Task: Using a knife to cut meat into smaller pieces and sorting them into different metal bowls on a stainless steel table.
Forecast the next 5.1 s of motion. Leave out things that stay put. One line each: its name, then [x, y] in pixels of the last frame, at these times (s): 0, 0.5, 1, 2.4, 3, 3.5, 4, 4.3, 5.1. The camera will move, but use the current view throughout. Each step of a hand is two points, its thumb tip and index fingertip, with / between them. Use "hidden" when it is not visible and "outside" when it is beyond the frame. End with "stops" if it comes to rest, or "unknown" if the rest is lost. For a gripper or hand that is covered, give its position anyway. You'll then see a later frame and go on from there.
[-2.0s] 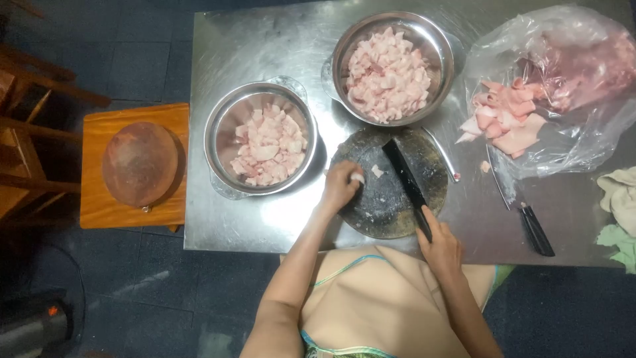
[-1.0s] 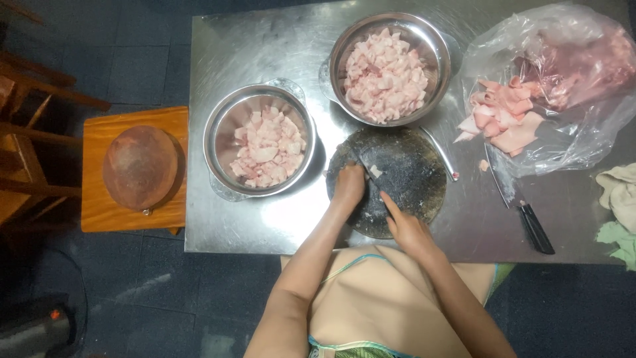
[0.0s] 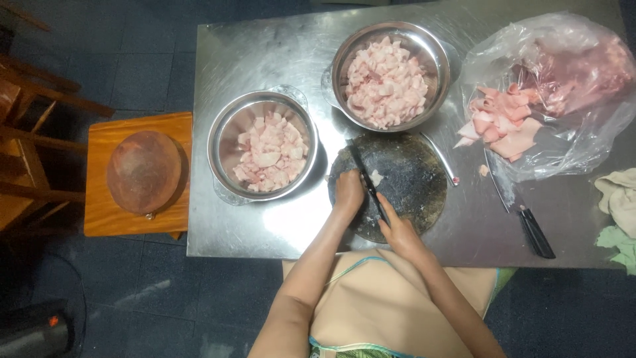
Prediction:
black cleaver knife: [370, 188] [409, 197] [421, 210] [415, 217] [424, 213] [426, 215] [431, 215] [422, 208] [394, 209]
small pale piece of pork fat: [369, 178] [387, 181] [387, 180] [400, 175] hidden hidden hidden hidden hidden
small pink piece of pork: hidden hidden hidden hidden hidden hidden [397, 92] [388, 166] [371, 169]
left hand: [360, 181]/[360, 181] [381, 185]/[382, 179] [323, 180]/[323, 171] [401, 187]/[399, 169] [382, 92]/[381, 95] [389, 92]/[389, 96] [394, 97]/[398, 104] [395, 165]/[398, 161] [363, 174]/[372, 183]
right hand: [382, 222]/[378, 193] [415, 243]/[417, 213] [428, 250]/[433, 218] [416, 252]/[422, 222] [422, 256]/[433, 226] [424, 257]/[435, 227] [428, 257]/[440, 228] [421, 252]/[431, 224] [401, 250]/[402, 219]

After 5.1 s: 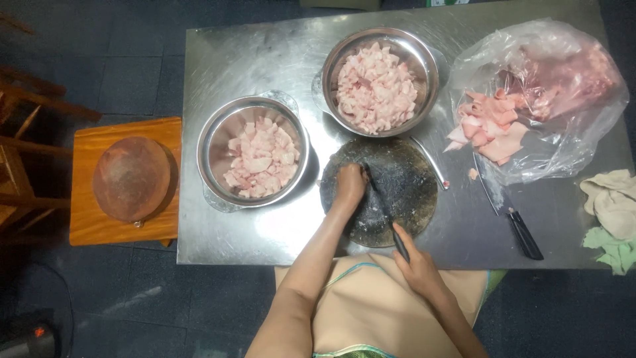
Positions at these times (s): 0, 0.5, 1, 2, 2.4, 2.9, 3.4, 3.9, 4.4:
black cleaver knife: [387, 213] [379, 199] [422, 210] [423, 221] [426, 220] [430, 225] [435, 229] [390, 228] [396, 227]
handful of pink pork chunks: hidden hidden hidden [265, 149] [249, 142] [349, 157] [402, 180] [389, 184] [389, 184]
left hand: [356, 177]/[365, 186] [361, 176]/[359, 177] [378, 184]/[376, 179] [276, 148]/[282, 148] [255, 146]/[255, 139] [358, 147]/[358, 139] [379, 179]/[395, 167] [360, 183]/[355, 168] [339, 173]/[343, 165]
right hand: [394, 253]/[395, 223] [390, 234]/[388, 206] [422, 248]/[433, 218] [421, 259]/[432, 229] [421, 258]/[433, 229] [424, 263]/[440, 233] [429, 269]/[443, 240] [398, 272]/[398, 241] [400, 269]/[403, 239]

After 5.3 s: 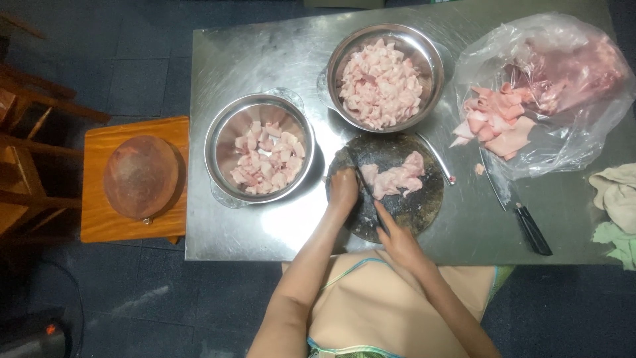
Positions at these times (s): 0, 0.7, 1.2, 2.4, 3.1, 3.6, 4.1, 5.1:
black cleaver knife: [370, 194] [374, 193] [385, 209] [379, 216] [397, 196] [397, 211] [376, 175] [415, 216]
left hand: [350, 178]/[352, 180] [360, 180]/[359, 177] [348, 181]/[356, 188] [352, 191]/[351, 192] [377, 189]/[361, 170] [369, 182]/[371, 179] [368, 187]/[369, 183] [389, 177]/[390, 177]
right hand: [381, 231]/[377, 203] [385, 226]/[381, 199] [397, 250]/[394, 219] [398, 257]/[389, 229] [408, 240]/[406, 210] [407, 252]/[406, 223] [385, 210]/[382, 182] [421, 260]/[423, 229]

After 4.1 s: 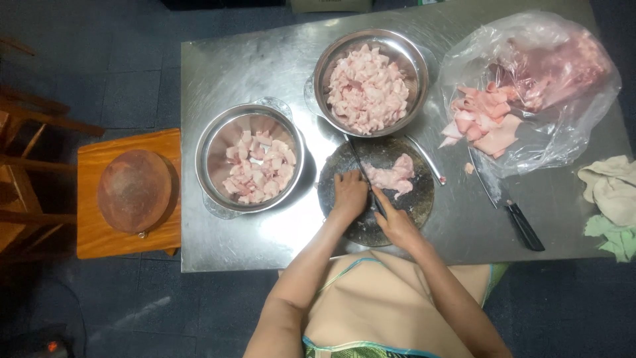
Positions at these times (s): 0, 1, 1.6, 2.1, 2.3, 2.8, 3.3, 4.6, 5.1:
black cleaver knife: [368, 180] [409, 220] [391, 192] [393, 200] [395, 197] [374, 228] [350, 200] [362, 207] [389, 196]
handful of pink pork chunks: [388, 176] [390, 179] [389, 175] [390, 178] [377, 178] stops
left hand: [361, 192]/[362, 188] [382, 181]/[383, 181] [375, 174]/[376, 176] [388, 189]/[384, 190] [362, 194]/[360, 186] [346, 204]/[342, 201] [340, 197]/[340, 198] [354, 208]/[353, 206] [356, 193]/[353, 171]
right hand: [378, 214]/[374, 187] [415, 263]/[417, 232] [400, 228]/[399, 199] [401, 236]/[400, 206] [407, 234]/[407, 205] [399, 266]/[388, 240] [369, 234]/[359, 206] [379, 241]/[372, 216] [403, 230]/[395, 203]

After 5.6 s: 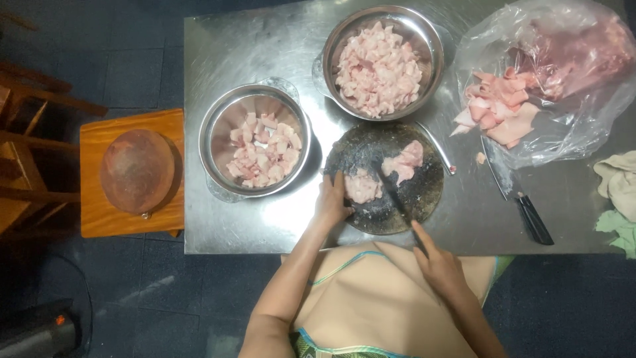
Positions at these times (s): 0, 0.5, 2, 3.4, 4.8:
black cleaver knife: [402, 211] [382, 207] [391, 215] [411, 189] [389, 203]
handful of pink pork chunks: [375, 180] [383, 167] [391, 165] stops
left hand: [352, 213]/[341, 172] [368, 186]/[350, 158] [366, 183]/[360, 185] [363, 176]/[364, 159] [362, 174]/[361, 174]
right hand: [416, 251]/[413, 222] [396, 248]/[391, 216] [405, 256]/[402, 227] [425, 233]/[424, 204] [405, 244]/[398, 214]

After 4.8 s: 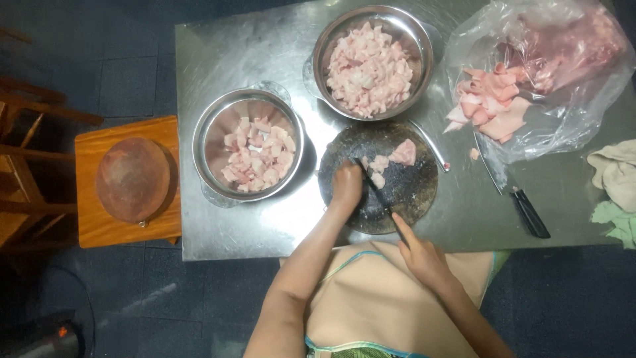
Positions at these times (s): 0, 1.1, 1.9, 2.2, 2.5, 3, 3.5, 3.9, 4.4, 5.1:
black cleaver knife: [385, 204] [381, 203] [397, 200] [389, 205] [444, 195] [445, 200] [388, 209] [368, 184] [370, 187] [348, 171]
handful of pink pork chunks: [386, 164] [386, 164] [392, 163] [404, 154] [404, 154] [403, 160] [361, 171] [360, 165] [357, 172] [360, 171]
left hand: [358, 176]/[356, 176] [352, 179]/[354, 181] [378, 201]/[371, 164] [366, 178]/[356, 159] [369, 78]/[364, 54] [393, 160]/[398, 154] [351, 178]/[350, 173] [353, 173]/[354, 172] [344, 177]/[339, 179] [345, 179]/[344, 180]
right hand: [401, 244]/[393, 214] [396, 244]/[389, 213] [409, 238]/[404, 209] [407, 247]/[402, 219] [435, 248]/[454, 223] [437, 251]/[455, 225] [401, 249]/[397, 221] [381, 220]/[376, 191] [385, 224]/[379, 194] [366, 205]/[357, 179]

